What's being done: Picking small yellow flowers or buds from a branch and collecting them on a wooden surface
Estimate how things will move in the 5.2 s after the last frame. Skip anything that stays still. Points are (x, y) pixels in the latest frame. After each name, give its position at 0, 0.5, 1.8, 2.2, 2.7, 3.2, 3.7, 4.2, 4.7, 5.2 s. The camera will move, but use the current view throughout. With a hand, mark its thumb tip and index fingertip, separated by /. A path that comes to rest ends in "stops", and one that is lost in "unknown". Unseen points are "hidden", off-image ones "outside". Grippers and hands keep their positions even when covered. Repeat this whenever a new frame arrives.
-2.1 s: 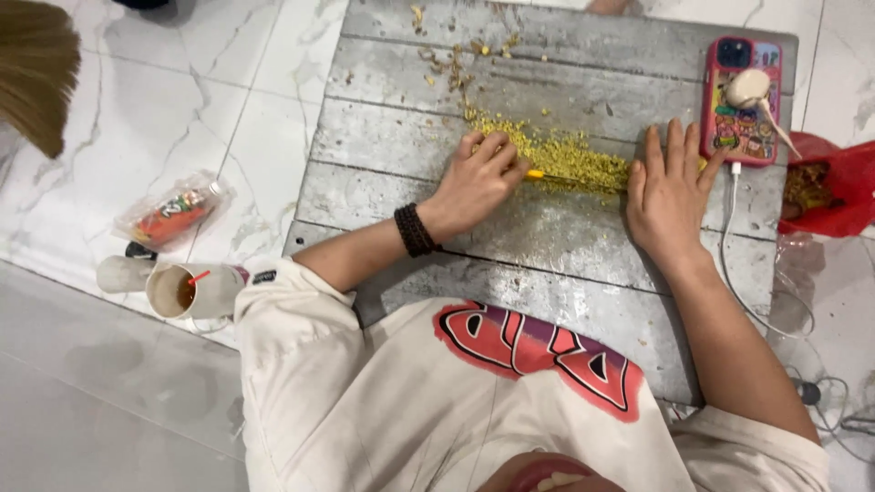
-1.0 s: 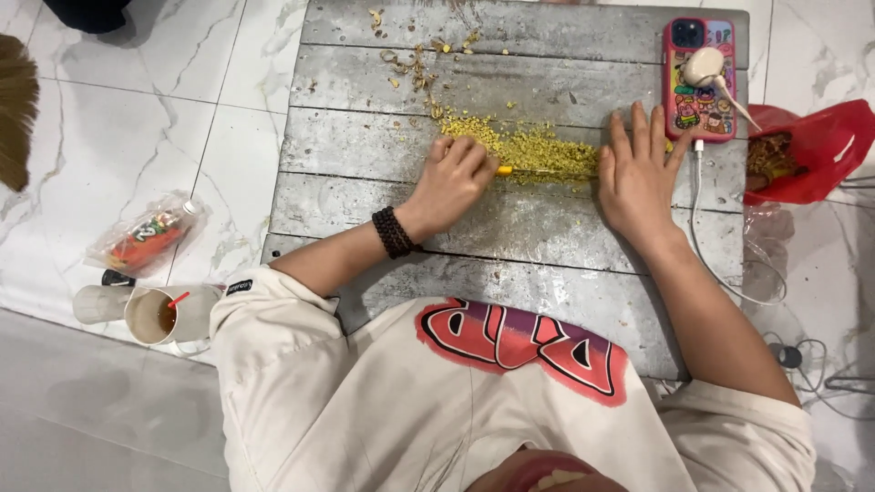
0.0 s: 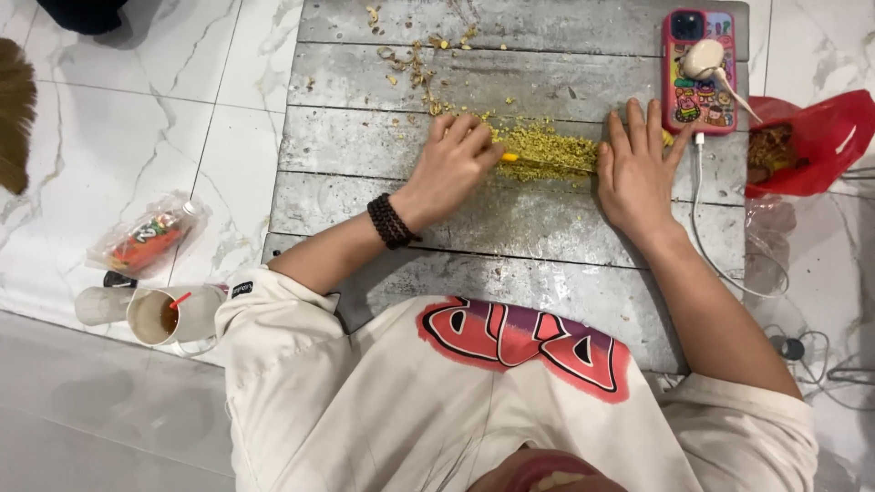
knife with yellow handle: (517, 159) (515, 161) (513, 163) (517, 166) (519, 172) (525, 164) (529, 159) (531, 155) stops
left hand: (492, 150)/(497, 152) (419, 37)/(420, 26) (490, 161)/(505, 155) (487, 178)/(514, 152) (486, 180)/(517, 157) (503, 169)/(515, 146) (508, 156)/(518, 151) (509, 151)/(513, 149) stops
right hand: (604, 146)/(610, 115) (605, 145)/(614, 113) (603, 143)/(612, 113) (608, 140)/(623, 105) (609, 139)/(624, 101) (608, 139)/(622, 103) (607, 140)/(615, 111) stops

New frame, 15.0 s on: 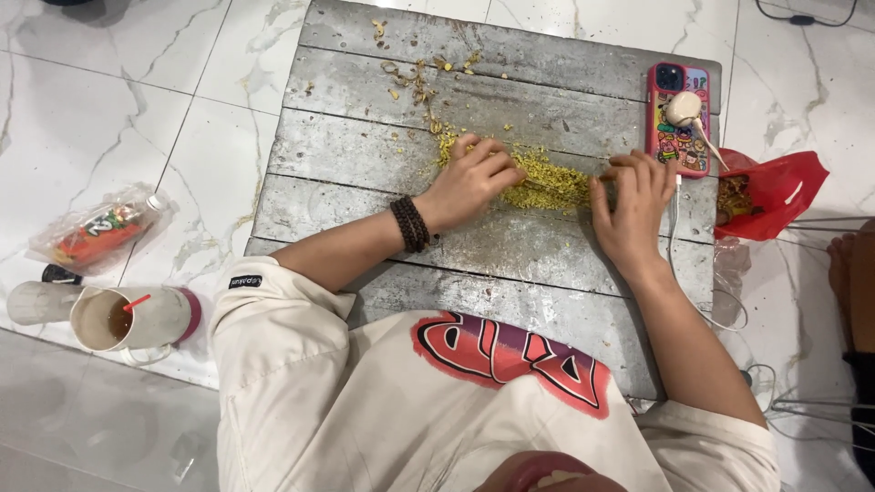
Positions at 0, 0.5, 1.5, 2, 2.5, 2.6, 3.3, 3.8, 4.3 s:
left hand: (515, 175)/(518, 177) (513, 176)/(519, 172) (511, 164)/(518, 168) (514, 171)/(510, 172) (519, 162)/(521, 163) (511, 167)/(511, 167) (506, 160)/(509, 163) (509, 176)/(509, 173) (503, 170)/(507, 169)
right hand: (590, 179)/(602, 176) (601, 175)/(605, 158) (597, 216)/(608, 213) (598, 214)/(608, 210) (596, 213)/(609, 210) (596, 213)/(609, 210) (593, 209)/(607, 208) (602, 212)/(616, 210) (585, 209)/(600, 207)

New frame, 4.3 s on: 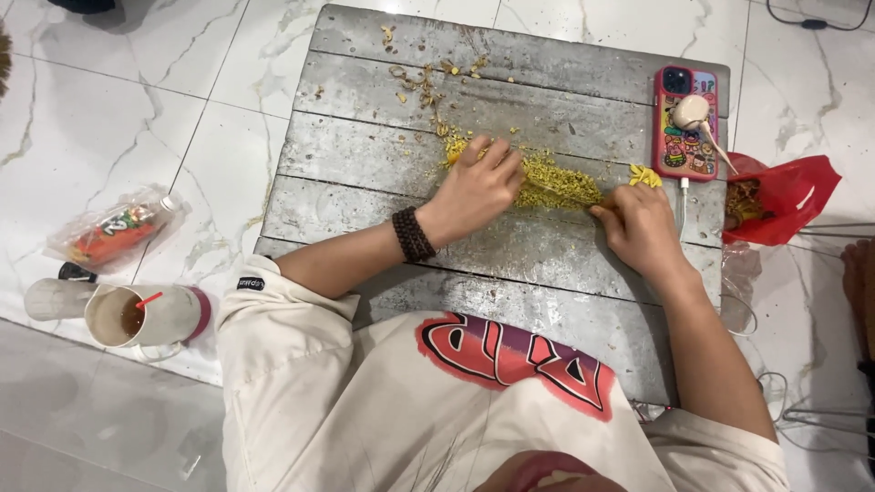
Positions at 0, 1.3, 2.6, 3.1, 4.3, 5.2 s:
left hand: (510, 174)/(513, 173) (519, 172)/(514, 174) (523, 171)/(521, 169) (524, 167)/(517, 169) (522, 175)/(520, 176) (529, 161)/(527, 161)

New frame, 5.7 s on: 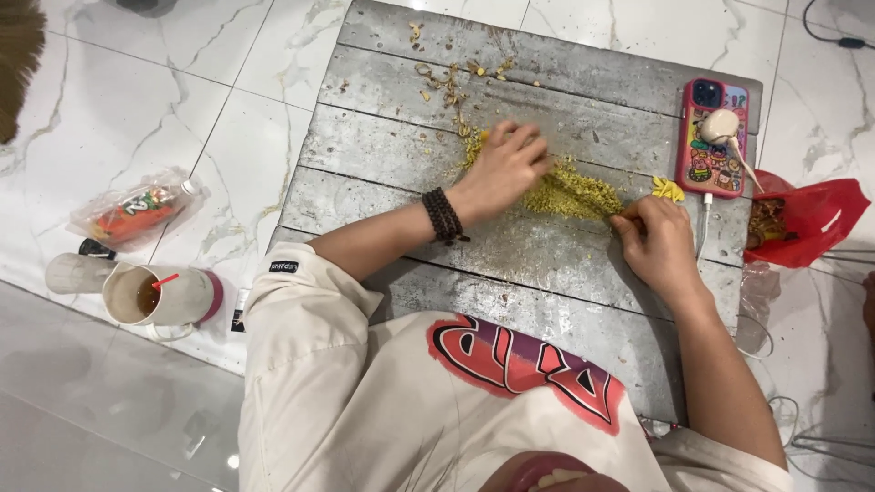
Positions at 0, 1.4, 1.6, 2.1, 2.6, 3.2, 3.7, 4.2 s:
right hand: (613, 223)/(627, 222) (616, 225)/(629, 225) (615, 227)/(630, 225) (676, 145)/(749, 122) (674, 134)/(746, 103) (676, 116)/(742, 93) (678, 111)/(739, 86) (674, 116)/(747, 99)

